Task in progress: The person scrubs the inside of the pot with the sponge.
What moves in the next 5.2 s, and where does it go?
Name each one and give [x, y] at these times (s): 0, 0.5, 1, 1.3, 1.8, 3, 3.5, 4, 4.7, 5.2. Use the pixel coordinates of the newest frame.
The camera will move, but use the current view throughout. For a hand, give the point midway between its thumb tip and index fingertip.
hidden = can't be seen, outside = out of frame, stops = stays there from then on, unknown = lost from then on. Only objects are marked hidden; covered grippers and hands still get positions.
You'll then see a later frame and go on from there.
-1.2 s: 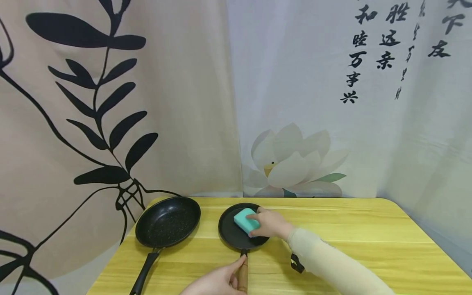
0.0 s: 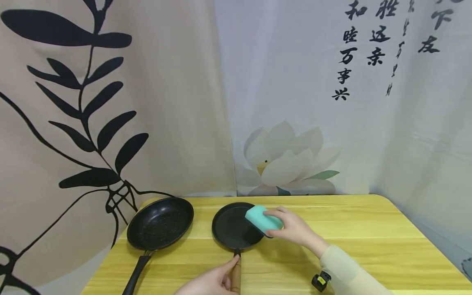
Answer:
turquoise sponge: [263, 220] [280, 216] [284, 216] [287, 214] [291, 212] [309, 202] [314, 200] [314, 200] [284, 202] [238, 199]
flat black pan with wooden handle: [238, 226] [239, 226] [239, 226] [241, 227] [252, 226] [302, 219] [310, 217] [311, 215] [315, 212] [315, 212]
left hand: [233, 273] [233, 275] [233, 274] [236, 275] [249, 273] [314, 262] [328, 258] [329, 251] [242, 237] [159, 237]
right hand: [259, 222] [277, 219] [282, 218] [286, 216] [289, 214] [307, 205] [312, 203] [312, 202] [282, 205] [237, 201]

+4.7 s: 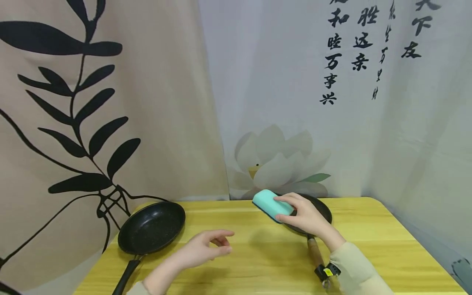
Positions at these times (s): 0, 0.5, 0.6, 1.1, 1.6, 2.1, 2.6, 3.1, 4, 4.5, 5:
turquoise sponge: [272, 205] [227, 202] [218, 206] [187, 221] [177, 228] [179, 229] [197, 226] [213, 224] [248, 225] [256, 222] [258, 224]
speckled black frying pan with black handle: [152, 229] [152, 229] [152, 229] [152, 229] [151, 228] [156, 228] [173, 226] [190, 223] [226, 222] [235, 220] [237, 219]
left hand: [230, 240] [148, 241] [140, 246] [130, 261] [129, 278] [137, 277] [159, 273] [178, 270] [219, 268] [231, 264] [234, 264]
right hand: [270, 207] [226, 204] [217, 207] [186, 224] [175, 231] [176, 232] [195, 229] [212, 227] [246, 226] [255, 223] [256, 222]

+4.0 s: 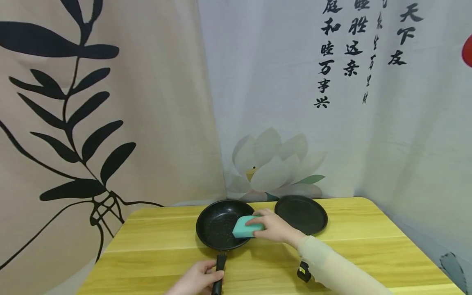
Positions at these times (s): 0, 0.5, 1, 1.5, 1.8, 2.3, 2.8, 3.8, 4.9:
turquoise sponge: [247, 227] [255, 224] [257, 225] [256, 229] [256, 229] [256, 230] [255, 230] [251, 234] [236, 232]
speckled black frying pan with black handle: [226, 225] [235, 222] stops
left hand: [220, 272] [232, 267] [235, 267] stops
right hand: [245, 228] [254, 226] [255, 224] [254, 224] [254, 225] [253, 226] [253, 227] [244, 231] [227, 228]

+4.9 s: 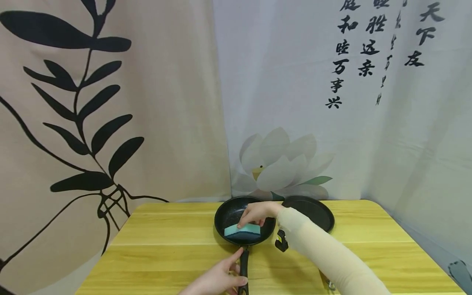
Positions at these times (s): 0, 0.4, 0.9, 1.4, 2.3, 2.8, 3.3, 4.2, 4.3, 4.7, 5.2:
turquoise sponge: [243, 231] [235, 228] [231, 223] [230, 220] [226, 211] [233, 208] [235, 208] [241, 206] [241, 206] [248, 207] [251, 207]
right hand: [234, 227] [229, 224] [224, 221] [222, 216] [225, 217] [231, 215] [234, 216] [241, 212] [242, 211] [247, 211] [250, 214]

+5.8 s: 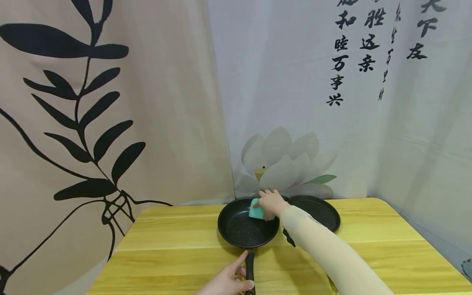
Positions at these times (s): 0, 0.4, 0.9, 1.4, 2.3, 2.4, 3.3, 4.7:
turquoise sponge: [256, 209] [263, 214] [266, 218] [272, 225] [273, 229] [272, 230] [261, 235] [250, 235]
right hand: [255, 213] [260, 215] [262, 217] [266, 225] [265, 229] [265, 230] [255, 236] [243, 237]

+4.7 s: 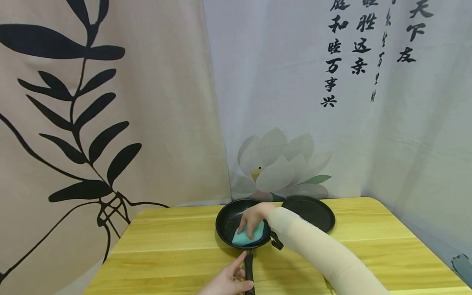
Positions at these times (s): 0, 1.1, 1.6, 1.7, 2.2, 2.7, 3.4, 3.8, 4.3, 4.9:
turquoise sponge: [246, 235] [238, 233] [234, 229] [234, 228] [234, 227] [234, 225] [236, 220] [240, 219] [246, 218] [247, 219]
right hand: [240, 237] [233, 233] [228, 230] [228, 230] [228, 228] [228, 227] [231, 222] [234, 220] [240, 219] [242, 219]

